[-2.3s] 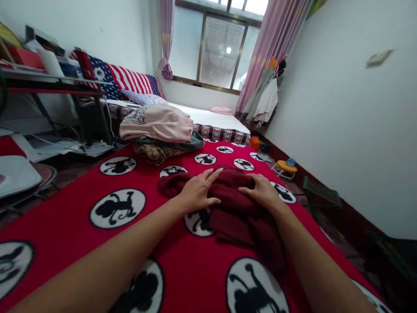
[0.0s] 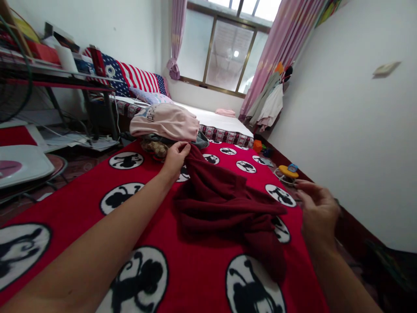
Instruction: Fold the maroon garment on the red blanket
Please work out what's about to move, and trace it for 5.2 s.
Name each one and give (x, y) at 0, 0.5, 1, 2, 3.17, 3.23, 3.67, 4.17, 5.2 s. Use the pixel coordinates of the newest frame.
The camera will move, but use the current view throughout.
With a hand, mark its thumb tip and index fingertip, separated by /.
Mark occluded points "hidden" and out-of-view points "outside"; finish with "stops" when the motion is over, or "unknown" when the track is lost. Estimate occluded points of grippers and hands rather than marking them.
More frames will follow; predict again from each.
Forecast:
maroon sweatshirt: (225, 204) (221, 201) (224, 178) (234, 189) (220, 220) (219, 222) (219, 221) (218, 220) (221, 195)
left hand: (194, 145)/(191, 146) (180, 127)/(174, 133) (179, 116)/(175, 111) (207, 196)/(221, 185) (190, 194)/(196, 194) (192, 182)/(199, 178) (181, 174)/(179, 170) unknown
right hand: (293, 190)/(296, 185) (244, 199)/(246, 198) (275, 161)/(283, 148) (270, 182)/(271, 173) (240, 218)/(240, 188) (234, 212)/(240, 179) (254, 198)/(261, 200) (295, 196)/(288, 188) (236, 185)/(237, 170)

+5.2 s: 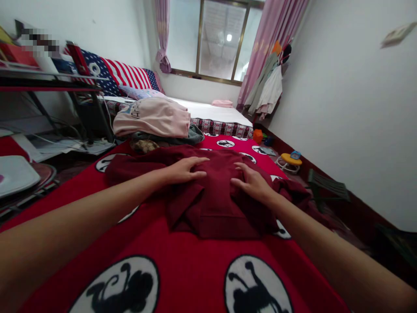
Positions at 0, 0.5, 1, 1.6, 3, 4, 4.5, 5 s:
maroon sweatshirt: (218, 191) (219, 193) (218, 195) (215, 204) (222, 202) (212, 200) (212, 202) (215, 202)
left hand: (205, 174)/(208, 159) (163, 208)/(171, 212) (118, 231)/(122, 228) (155, 177)/(155, 170) (213, 177)/(210, 168) (206, 161)/(195, 148) (209, 164)/(206, 164) (213, 163)/(209, 155)

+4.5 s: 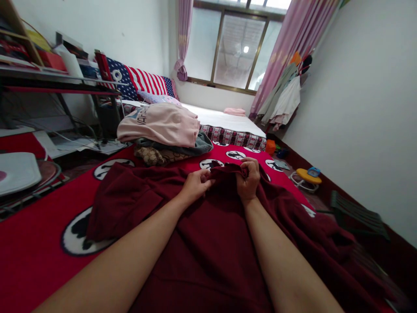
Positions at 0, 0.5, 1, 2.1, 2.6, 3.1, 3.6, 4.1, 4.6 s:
maroon sweatshirt: (215, 230) (219, 226) (222, 225) (219, 232) (221, 225) (209, 225) (219, 220) (219, 226) (214, 226)
left hand: (216, 181)/(212, 180) (220, 177)/(217, 167) (217, 175)/(214, 166) (223, 187)/(219, 175) (206, 220)/(208, 196) (141, 223)/(135, 220) (234, 275)/(241, 242) (235, 278)/(241, 230) (234, 277)/(237, 237)

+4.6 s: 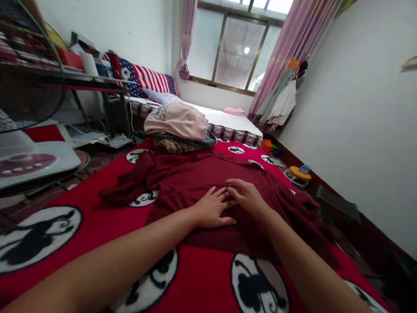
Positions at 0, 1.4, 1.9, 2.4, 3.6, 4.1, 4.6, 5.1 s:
maroon sweatshirt: (222, 196) (249, 201) (262, 203) (261, 204) (252, 203) (253, 204) (248, 201) (243, 199)
left hand: (236, 224)/(238, 203) (237, 139)/(236, 123) (228, 196)/(221, 185) (223, 212)/(231, 189) (234, 240)/(233, 220) (221, 225)/(226, 222) (230, 217)/(227, 218) (234, 222)/(238, 205)
right hand: (231, 190)/(227, 186) (224, 193)/(218, 196) unknown

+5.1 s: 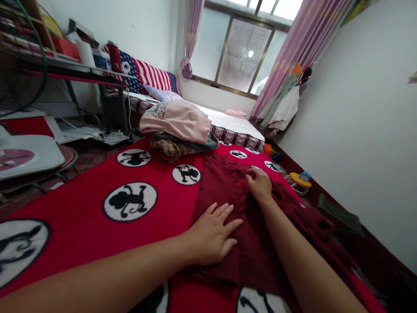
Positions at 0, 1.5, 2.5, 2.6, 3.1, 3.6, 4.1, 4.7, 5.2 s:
maroon sweatshirt: (248, 213) (242, 207) (247, 217) (248, 217) (250, 213) (254, 217) (251, 216) (255, 219) (262, 222)
left hand: (239, 243)/(243, 221) (239, 241)/(239, 210) (236, 236)/(242, 237) (236, 235)/(242, 238) (235, 228)/(245, 232) (246, 212)/(255, 218) (253, 242)/(248, 212) (220, 187)/(223, 184) (206, 187)/(209, 181)
right hand: (247, 175)/(246, 173) (221, 161)/(223, 162) (236, 175)/(238, 170) (236, 175)/(238, 169) (242, 169)/(241, 167) (248, 167)/(244, 165) (246, 168)/(247, 162) (231, 185)/(228, 181) (232, 265)/(223, 268)

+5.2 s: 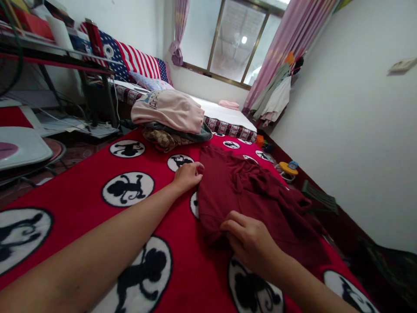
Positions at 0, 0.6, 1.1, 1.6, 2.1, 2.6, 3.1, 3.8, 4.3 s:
maroon sweatshirt: (251, 202) (247, 201) (249, 203) (251, 201) (245, 197) (242, 199) (242, 200) (245, 202) (237, 199)
left hand: (201, 175)/(203, 170) (236, 213)/(240, 202) unknown
right hand: (225, 237)/(217, 240) (240, 194)/(241, 182) (288, 180)/(287, 181) unknown

